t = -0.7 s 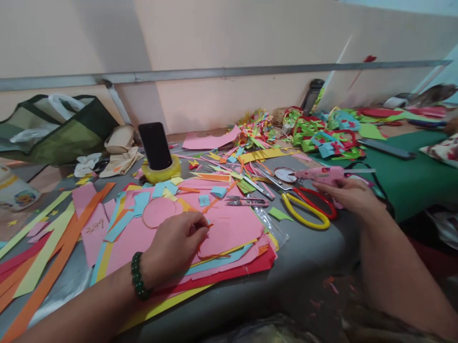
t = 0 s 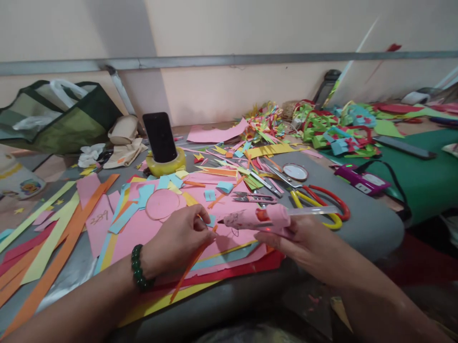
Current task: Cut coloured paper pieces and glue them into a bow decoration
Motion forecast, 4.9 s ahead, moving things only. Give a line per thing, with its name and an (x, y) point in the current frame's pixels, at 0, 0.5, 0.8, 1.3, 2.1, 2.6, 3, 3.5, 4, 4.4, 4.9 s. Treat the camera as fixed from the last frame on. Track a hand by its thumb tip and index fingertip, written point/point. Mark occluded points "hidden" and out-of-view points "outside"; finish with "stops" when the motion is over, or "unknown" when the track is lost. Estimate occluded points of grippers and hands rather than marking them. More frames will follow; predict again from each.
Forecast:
narrow orange paper strip: (192, 264) (188, 265) (189, 264) (203, 248) (201, 202) (200, 220) (217, 213) (217, 216) (217, 226) stops
pink hot glue gun: (263, 220) (252, 223) (253, 223) (361, 192) (355, 179) stops
left hand: (213, 233)/(210, 227) (212, 234)/(206, 227) (213, 233)/(206, 226) (224, 225)/(221, 212) (204, 191)/(202, 199) (199, 190)/(198, 192) (203, 192)/(202, 197) (217, 209)/(214, 218) (221, 218)/(223, 226) (222, 220)/(224, 230) (220, 221)/(221, 236)
right hand: (257, 234)/(265, 243) (247, 236)/(274, 251) (246, 237)/(273, 250) (320, 198)/(309, 192) unknown

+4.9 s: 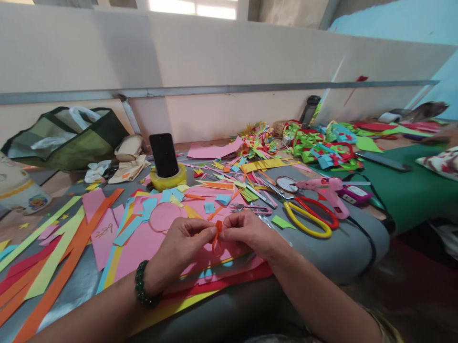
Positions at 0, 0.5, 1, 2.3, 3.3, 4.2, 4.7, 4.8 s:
narrow orange paper strip: (217, 235) (217, 236) (216, 239) (218, 242) (224, 225) stops
left hand: (219, 230)/(220, 245) (220, 232)/(218, 249) (220, 230)/(220, 248) (222, 231)/(227, 241) (226, 230)/(224, 240) (224, 231)/(229, 244) (228, 242)/(229, 255) (230, 245)/(231, 248)
right hand: (219, 236)/(228, 239) (218, 238)/(228, 241) (219, 227)/(220, 227) (216, 225)/(227, 231) (226, 215)/(226, 216) (227, 213)/(229, 217) stops

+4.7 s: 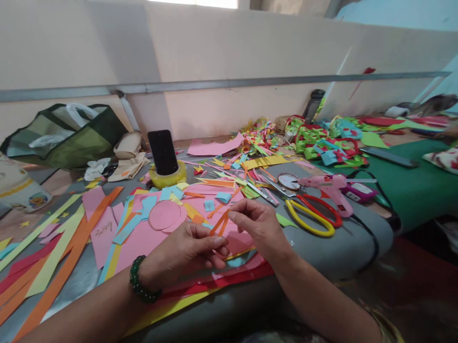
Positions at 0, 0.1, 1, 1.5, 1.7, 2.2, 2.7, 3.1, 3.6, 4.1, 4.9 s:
narrow orange paper strip: (220, 224) (221, 225) (202, 194) (200, 197) stops
bright green paper piece: (250, 192) (250, 192) (250, 192) (250, 192) (250, 192) (250, 192) (249, 192) (267, 177) (229, 205) (205, 214) (216, 223)
left hand: (227, 241)/(229, 254) (229, 245)/(231, 247) (200, 192)/(200, 195) (200, 204)/(196, 210) (200, 203)/(198, 209) (212, 224)/(208, 227) (213, 228)/(208, 224) (214, 229)/(208, 224) (218, 213)/(231, 225) (199, 204)/(211, 205) (212, 216)/(216, 225)
right hand: (228, 213)/(230, 216) (229, 213)/(232, 217) (259, 212)/(257, 213) (261, 212)/(253, 209) (262, 212)/(254, 210) (245, 241)/(239, 239) (256, 197)/(254, 198) (275, 176)/(274, 179) (258, 213)/(247, 209) (283, 206)/(264, 194) (235, 233)/(228, 234)

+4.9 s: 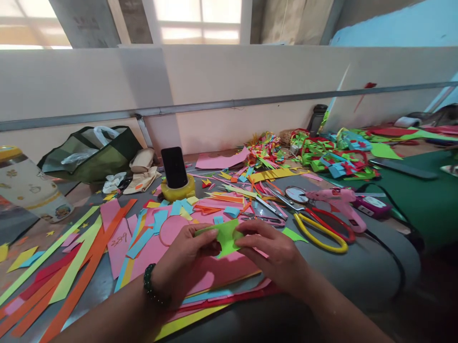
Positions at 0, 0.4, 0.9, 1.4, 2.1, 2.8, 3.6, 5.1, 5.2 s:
bright green paper piece: (225, 236) (228, 233) (237, 251) (239, 251) (240, 256) (240, 251) (230, 245) (249, 274) (247, 277)
left hand: (220, 229)/(225, 238) (224, 233)/(232, 238) (230, 255)/(238, 258) (234, 252)/(233, 270) (232, 247)/(245, 256) (234, 247)/(241, 247) (233, 248)/(230, 232) (236, 247)/(243, 255) (244, 264)/(247, 260)
right hand: (243, 247)/(236, 247) (240, 244)/(244, 245) (239, 275)/(236, 265) (247, 253)/(237, 238) (244, 248)/(241, 251) (246, 246)/(241, 240) (247, 238)/(237, 231) (241, 243)/(237, 226) (235, 248)/(231, 228)

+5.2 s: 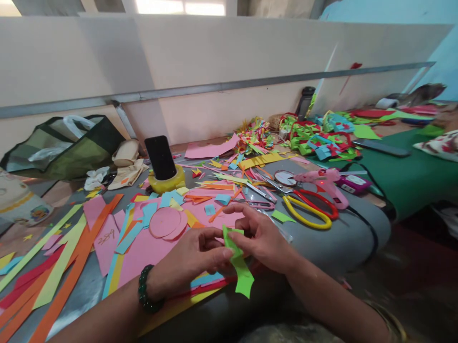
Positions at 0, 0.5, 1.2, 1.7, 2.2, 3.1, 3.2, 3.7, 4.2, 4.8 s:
bright green paper piece: (238, 260) (217, 237) (223, 242) (224, 243) (221, 248) (223, 249) (222, 245) (222, 246) (225, 246) (226, 251)
left hand: (235, 248)/(239, 244) (220, 227)/(231, 233) (222, 236)/(231, 228) (222, 232)/(226, 243) (223, 234)/(224, 251) (225, 238)/(225, 252) (224, 235)/(224, 249) (222, 232)/(224, 248) (225, 235)/(226, 250) (224, 234)/(220, 258)
right hand: (227, 234)/(222, 215) (227, 232)/(225, 226) (236, 229)/(228, 229) (240, 227)/(224, 226) (226, 233)/(230, 241) (228, 234)/(232, 243) (233, 228)/(237, 237) (223, 232)/(230, 241) (223, 232)/(229, 242) (234, 237)/(243, 247)

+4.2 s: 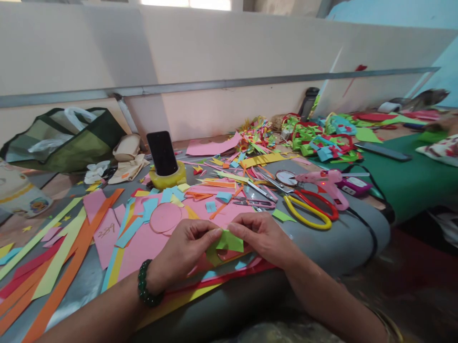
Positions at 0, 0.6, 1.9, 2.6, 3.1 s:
bright green paper piece: (226, 243) (227, 248) (224, 251) (234, 247) (213, 228)
left hand: (227, 232)/(227, 247) (226, 231)/(221, 254) (228, 235)/(226, 248) (219, 221)/(219, 232) (225, 229)/(221, 241)
right hand: (225, 229)/(230, 239) (236, 234)/(244, 245) (227, 238)/(232, 246) (240, 238)/(247, 248) (277, 215)/(270, 209)

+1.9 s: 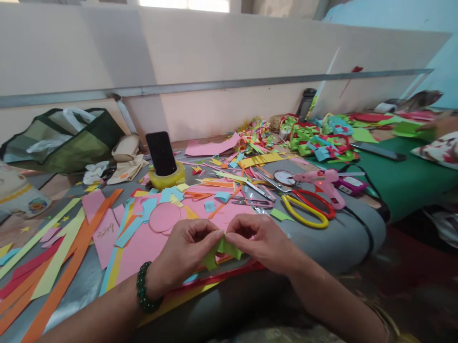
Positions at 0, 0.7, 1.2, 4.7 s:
bright green paper piece: (223, 250) (233, 245) (212, 227) (217, 231)
left hand: (227, 233)/(226, 246) (218, 219)/(218, 231) (225, 228)/(221, 239) (219, 229)/(220, 250)
right hand: (227, 236)/(232, 244) (239, 236)/(246, 246) (276, 214)/(269, 208) unknown

